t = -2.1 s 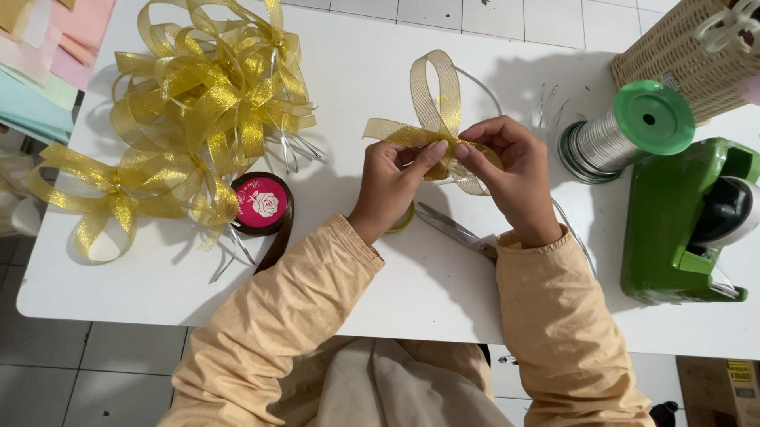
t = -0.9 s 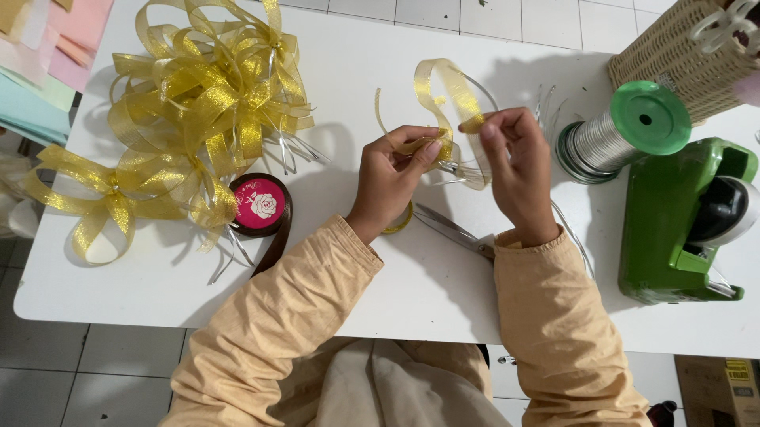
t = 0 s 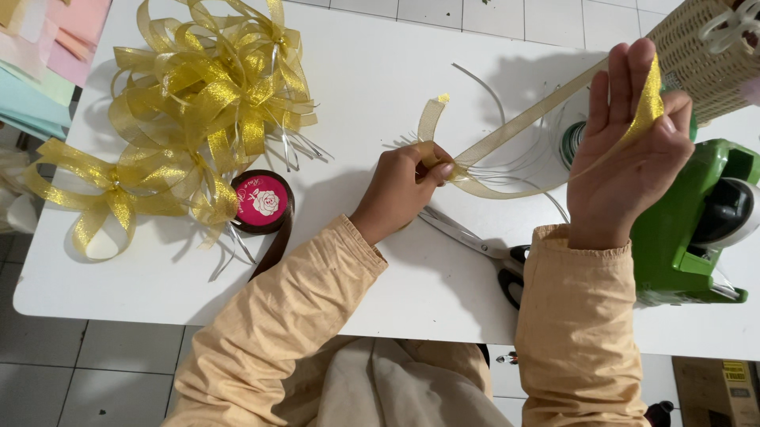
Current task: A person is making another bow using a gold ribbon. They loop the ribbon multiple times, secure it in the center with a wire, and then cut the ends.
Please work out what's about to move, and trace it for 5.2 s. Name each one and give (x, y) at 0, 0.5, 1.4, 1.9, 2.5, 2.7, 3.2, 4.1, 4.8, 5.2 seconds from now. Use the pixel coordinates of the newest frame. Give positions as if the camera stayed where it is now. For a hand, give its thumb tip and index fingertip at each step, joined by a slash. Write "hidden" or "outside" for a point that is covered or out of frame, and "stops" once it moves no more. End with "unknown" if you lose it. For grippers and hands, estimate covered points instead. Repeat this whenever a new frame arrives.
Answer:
gold ribbon being looped into a bow: (469, 160) (446, 137) (443, 135) (446, 138) (450, 138) (446, 137) (397, 102) (364, 86) (450, 146) (461, 153)
left hand: (450, 167)/(451, 170) (440, 136)/(442, 134) (444, 141)/(445, 140) (452, 143)/(447, 148) (454, 145)/(445, 149) (449, 139)/(446, 143) (392, 101)/(393, 96) (356, 78)/(357, 77) (462, 162)/(456, 162) (453, 153)/(455, 149)
right hand: (659, 120)/(651, 123) (465, 139)/(473, 150) (449, 147)/(461, 142) (450, 153)/(462, 143) (452, 153)/(461, 147) (471, 132)/(468, 130) (416, 212)/(401, 143) (435, 222)/(434, 226) (447, 153)/(468, 148) (509, 123)/(497, 136)

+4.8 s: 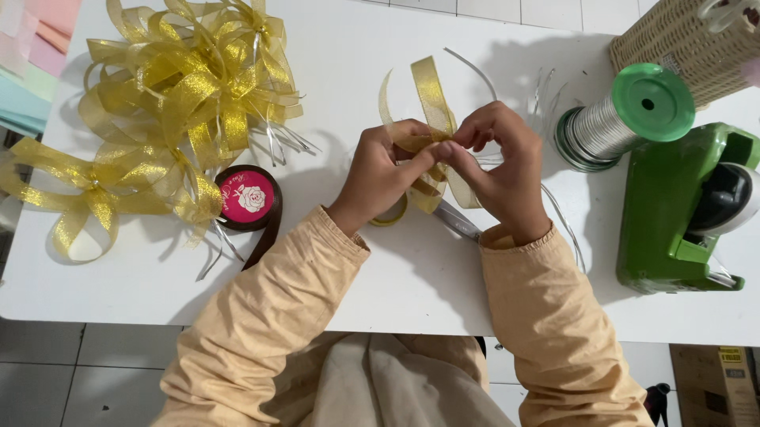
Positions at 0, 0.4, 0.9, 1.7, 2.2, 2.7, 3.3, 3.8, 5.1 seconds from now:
gold ribbon being looped into a bow: (439, 136) (451, 143) (468, 155) (437, 134) (445, 131) (433, 131) (441, 128) (429, 131) (452, 132)
left hand: (452, 152)/(446, 153) (443, 143)/(445, 139) (456, 163)/(458, 165) (447, 128)/(444, 149) (446, 140)/(448, 136) (431, 128)/(434, 131) (450, 139)/(445, 141) (427, 130)/(430, 124) (452, 151)/(428, 130)
right hand: (436, 143)/(458, 138) (499, 111)/(487, 125) (644, 97)/(642, 97) (448, 139)/(455, 141) (452, 131)/(467, 129) (472, 128)/(469, 116) (447, 142)/(465, 127) (507, 101)/(488, 98) (453, 140)/(469, 131)

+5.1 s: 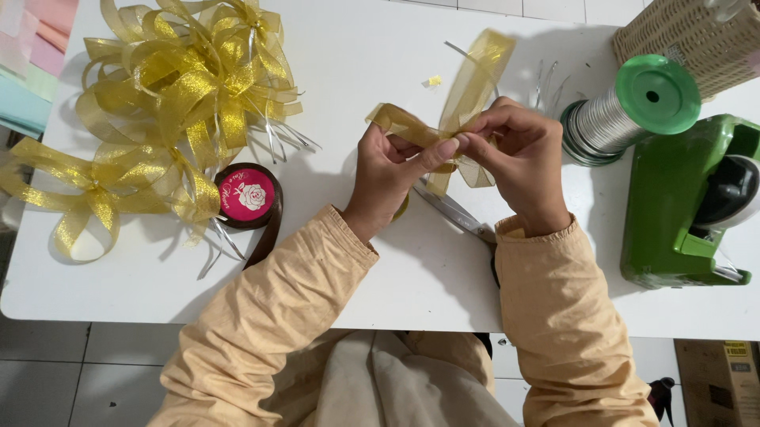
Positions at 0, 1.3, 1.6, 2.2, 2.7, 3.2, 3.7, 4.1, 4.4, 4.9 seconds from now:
gold ribbon being looped into a bow: (451, 128) (429, 121) (431, 123) (440, 123) (385, 96) (321, 64) (292, 51) (354, 75) (421, 128) (429, 136)
left hand: (451, 148)/(427, 127) (435, 139)/(431, 128) (438, 137)/(438, 128) (449, 133)/(437, 130) (377, 88)/(374, 98) (308, 62)/(298, 82) (288, 52)/(287, 72) (355, 67)/(348, 80) (442, 132)/(432, 132) (439, 135)/(430, 137)
right hand: (452, 137)/(468, 127) (443, 132)/(452, 119) (442, 134)/(455, 128) (450, 129)/(460, 126) (390, 181)/(451, 87) (433, 160)/(457, 119) (422, 188)/(416, 187) (425, 202)/(420, 195) (449, 135)/(445, 130) (445, 136)/(460, 134)

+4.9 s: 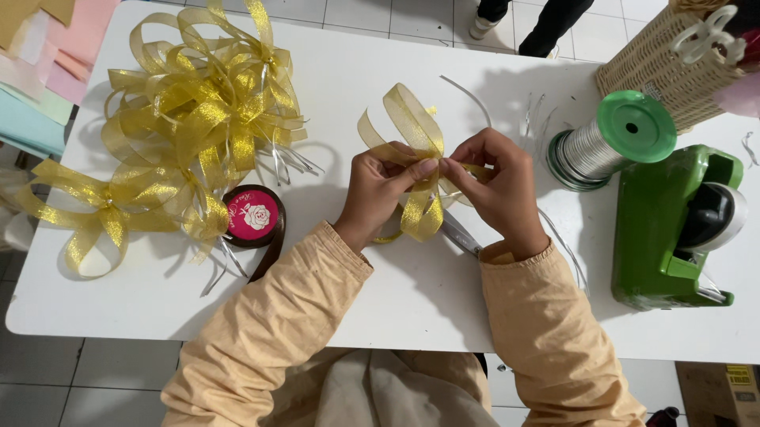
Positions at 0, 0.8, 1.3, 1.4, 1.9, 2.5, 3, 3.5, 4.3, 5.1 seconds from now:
gold ribbon being looped into a bow: (425, 160) (429, 158) (432, 160) (432, 160) (427, 160) (426, 161) (429, 164) (430, 162) (387, 156) (375, 156)
small gold ribbon roll: (385, 227) (385, 227) (385, 227) (385, 227) (385, 227) (385, 227) (385, 227) (385, 227) (385, 227) (424, 243)
left hand: (435, 159)/(427, 161) (434, 149)/(426, 158) (447, 161)/(437, 167) (447, 162)/(439, 168) (442, 163)/(437, 163) (444, 159)/(433, 168) (450, 162)/(440, 167) (445, 165)/(438, 170) (381, 156)/(390, 142) (370, 154)/(373, 139)
right hand: (440, 160)/(454, 159) (451, 163)/(461, 167) (444, 163)/(461, 163) (445, 164)/(462, 164) (439, 161)/(459, 161) (437, 174)/(451, 168) (443, 164)/(459, 161) (437, 164)/(458, 163) (601, 161)/(556, 147) (629, 163)/(600, 184)

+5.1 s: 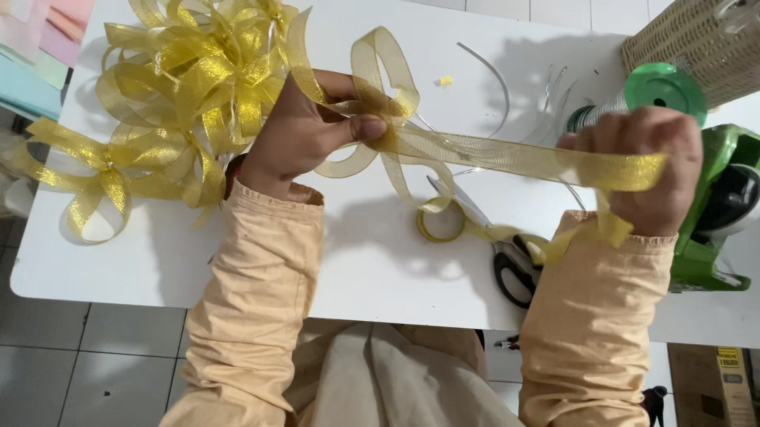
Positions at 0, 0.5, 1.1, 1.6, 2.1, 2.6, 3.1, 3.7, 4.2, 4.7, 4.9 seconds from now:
gold ribbon being looped into a bow: (392, 126) (405, 101) (432, 113) (425, 102) (424, 104) (455, 132) (472, 142) (472, 137) (467, 133) (459, 127) (455, 124)
left hand: (387, 123)/(390, 108) (390, 98)/(401, 79) (428, 112)/(433, 106) (407, 98)/(412, 84) (408, 103)/(419, 90) (439, 135)/(447, 123) (464, 151)/(468, 140) (462, 141)/(458, 135) (455, 136)/(448, 130) (447, 126)/(441, 124) (446, 122)/(435, 116)
right hand: (666, 139)/(630, 162) (450, 154)/(459, 93) (450, 165)/(439, 140) (420, 158)/(439, 139) (445, 168)/(447, 153) (480, 126)/(501, 104) (481, 118)/(481, 116) (473, 122)/(482, 108) (473, 120)/(471, 117) stops

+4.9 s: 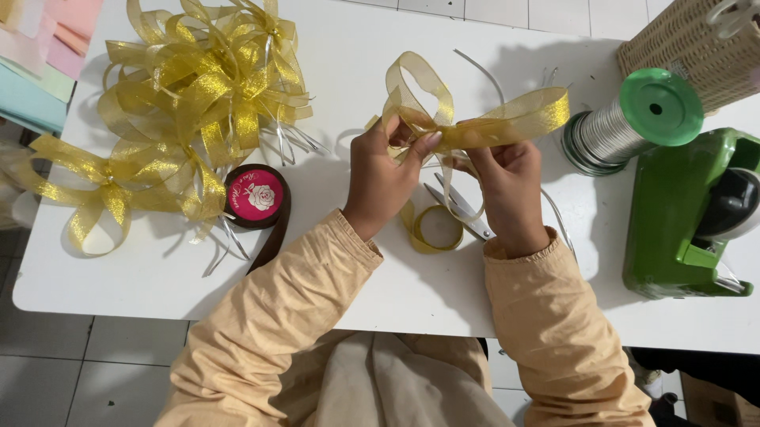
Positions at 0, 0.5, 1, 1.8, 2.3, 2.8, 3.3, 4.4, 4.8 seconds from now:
left hand: (439, 132)/(428, 126) (427, 136)/(411, 133) (431, 132)/(411, 133) (444, 140)/(434, 137) (444, 143)/(433, 141) (442, 140)/(429, 133) (438, 135)/(412, 138) (432, 144)/(426, 142) (441, 142)/(432, 142)
right hand: (465, 132)/(466, 121) (438, 151)/(448, 132) (423, 156)/(435, 135) (466, 141)/(464, 136) (470, 130)/(469, 130) (462, 153)/(463, 139) (426, 155)/(438, 138) (446, 147)/(455, 139) (426, 147)/(443, 159)

